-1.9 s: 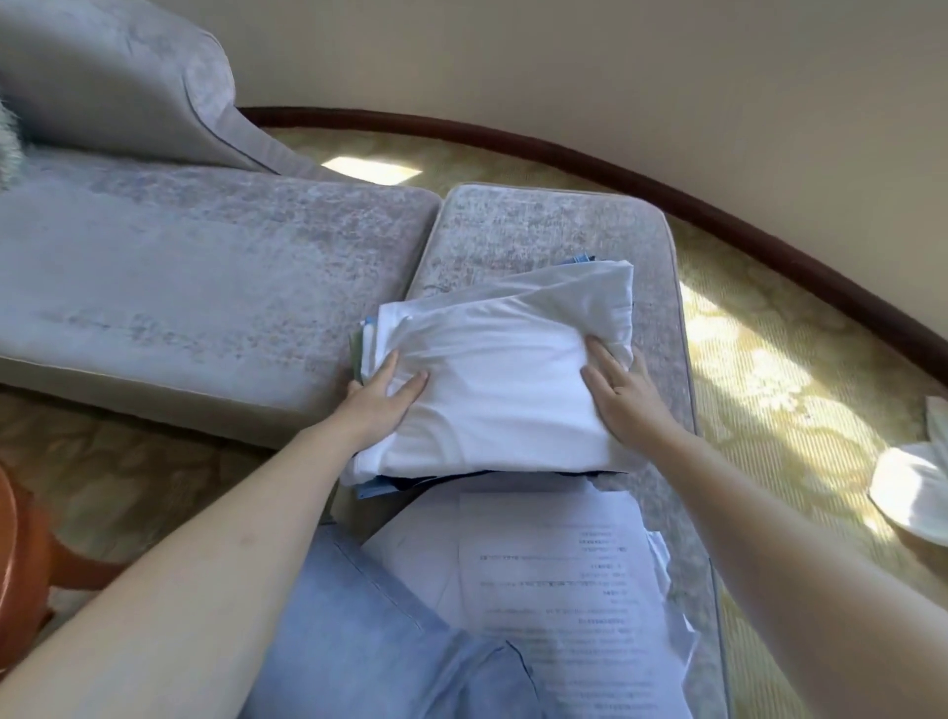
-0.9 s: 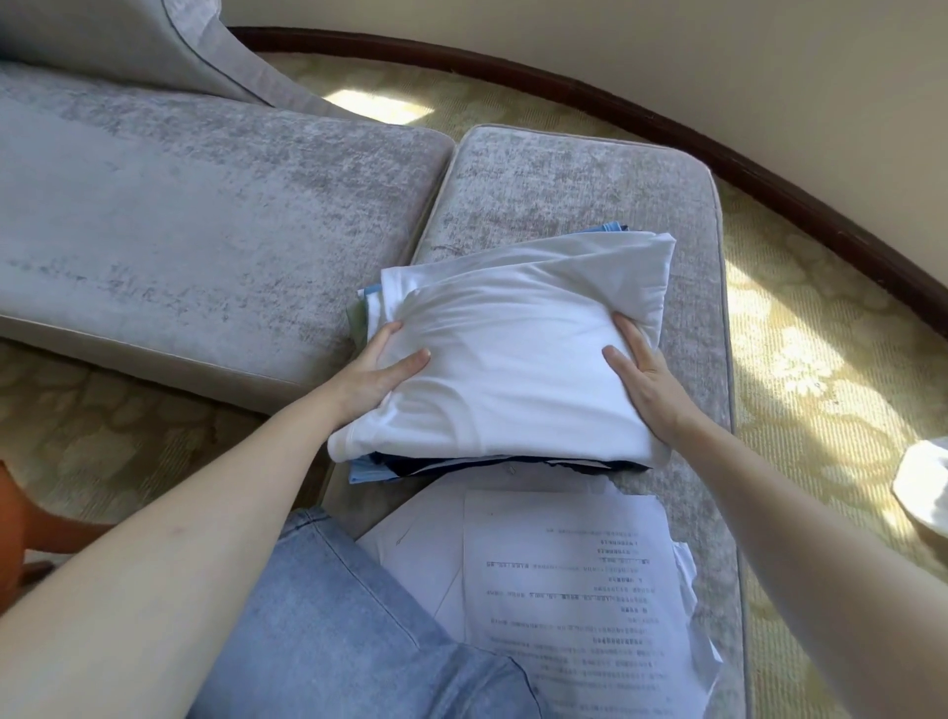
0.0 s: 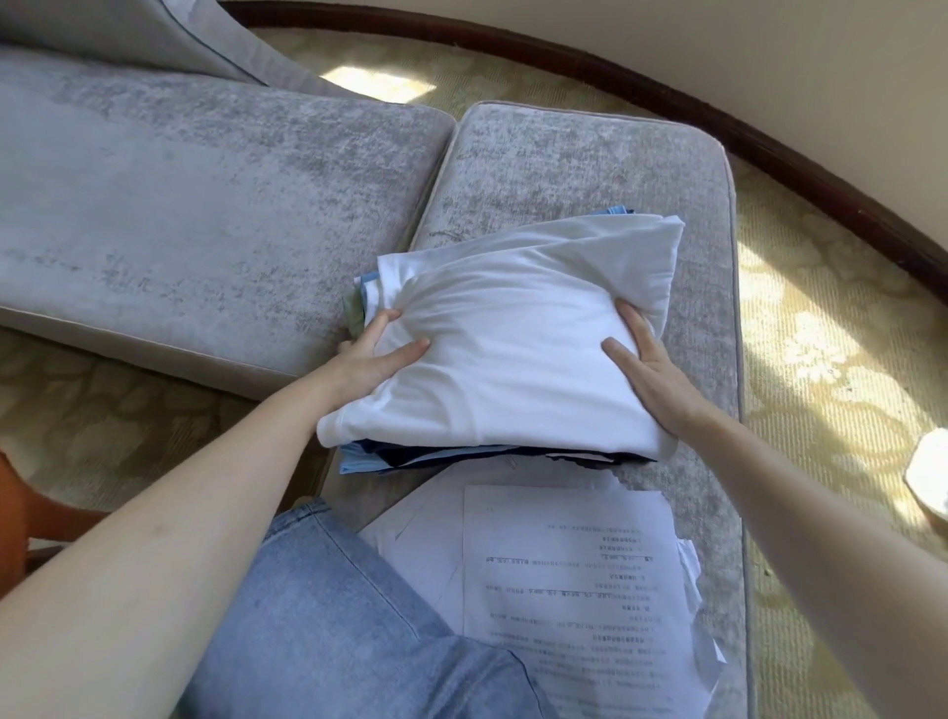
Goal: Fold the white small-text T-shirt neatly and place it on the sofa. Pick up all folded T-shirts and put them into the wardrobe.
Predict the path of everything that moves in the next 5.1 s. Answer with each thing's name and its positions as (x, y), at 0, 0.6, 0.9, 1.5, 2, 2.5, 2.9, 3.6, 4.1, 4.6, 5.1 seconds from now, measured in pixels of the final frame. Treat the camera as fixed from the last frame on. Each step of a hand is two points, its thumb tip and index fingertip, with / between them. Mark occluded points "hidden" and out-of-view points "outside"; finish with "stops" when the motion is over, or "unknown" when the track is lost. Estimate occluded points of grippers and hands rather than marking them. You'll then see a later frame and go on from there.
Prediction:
stack of folded T-shirts: (507, 344) (505, 334) (503, 326) (497, 326) (490, 298) (474, 347) (475, 332) (281, 234) outside hidden hidden
left hand: (430, 335)/(410, 311) (425, 336)/(413, 311) (430, 321)/(419, 302) (422, 326)/(408, 303) (387, 308)/(362, 258) (396, 346)/(377, 316) (402, 340)/(379, 311) (137, 266)/(65, 167) outside unknown
right hand: (601, 334)/(613, 295) (603, 327)/(607, 289) (602, 320)/(604, 284) (594, 314)/(597, 281) (604, 288)/(613, 234) (568, 331)/(577, 288) (557, 289)/(566, 277) (440, 195)/(453, 113) outside unknown

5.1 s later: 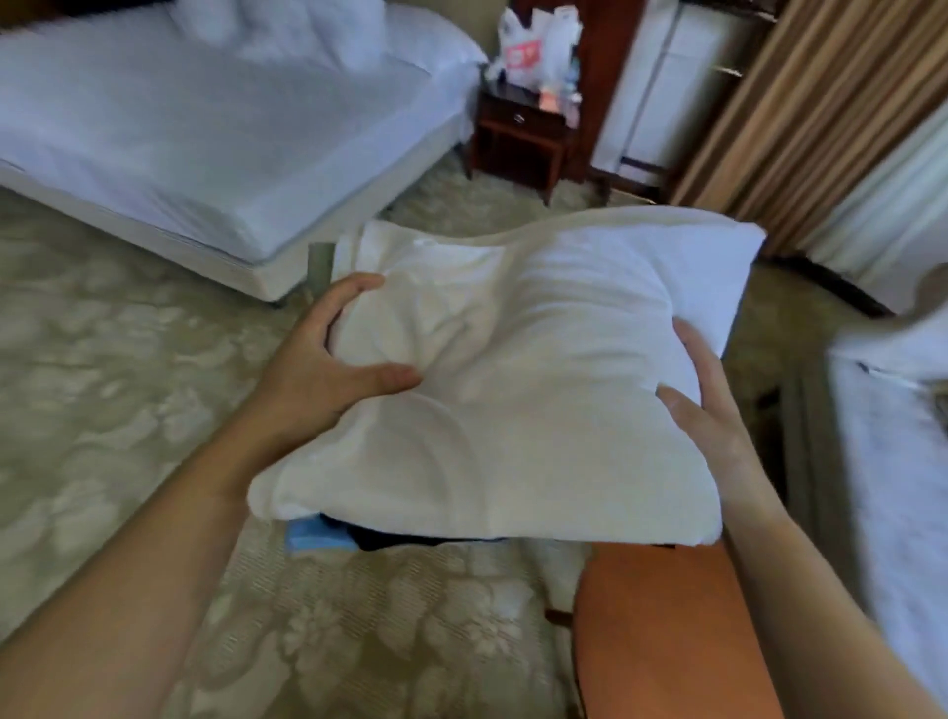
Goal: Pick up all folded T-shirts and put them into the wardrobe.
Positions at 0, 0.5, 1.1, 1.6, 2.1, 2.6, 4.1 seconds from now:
stack of folded T-shirts: (511, 385) (59, 103) outside outside outside outside outside
left hand: (419, 380)/(389, 275) outside outside outside outside outside outside
right hand: (639, 393)/(673, 322) (258, 88)/(257, 8) outside outside outside outside outside

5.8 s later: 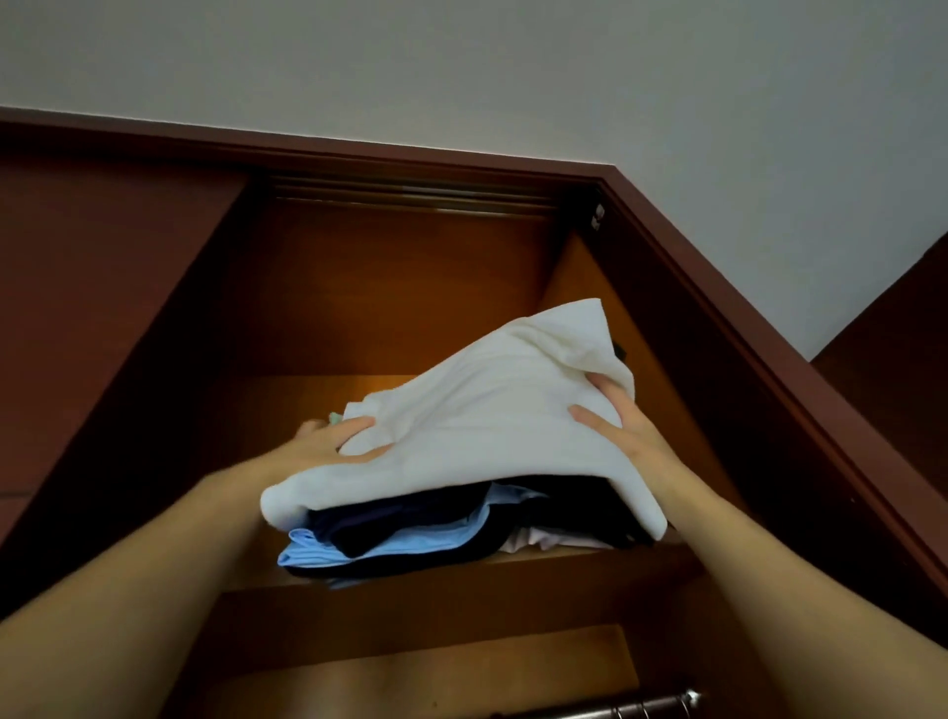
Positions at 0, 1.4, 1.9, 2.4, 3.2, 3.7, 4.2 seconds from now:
stack of folded T-shirts: (474, 452) (500, 474) (497, 477) (484, 492) (490, 489) (493, 490) (511, 489)
left hand: (371, 447)/(371, 414) (547, 502)/(536, 427) (542, 503)/(528, 429) (544, 523)/(513, 439) (464, 486)/(401, 445) (470, 490)/(429, 432) (469, 482)/(419, 446)
right hand: (568, 403)/(574, 361) (562, 407)/(575, 395) (571, 409)/(564, 387) (530, 438)/(550, 434) (526, 461)/(539, 445) (500, 470)/(517, 444) (496, 474)/(516, 442)

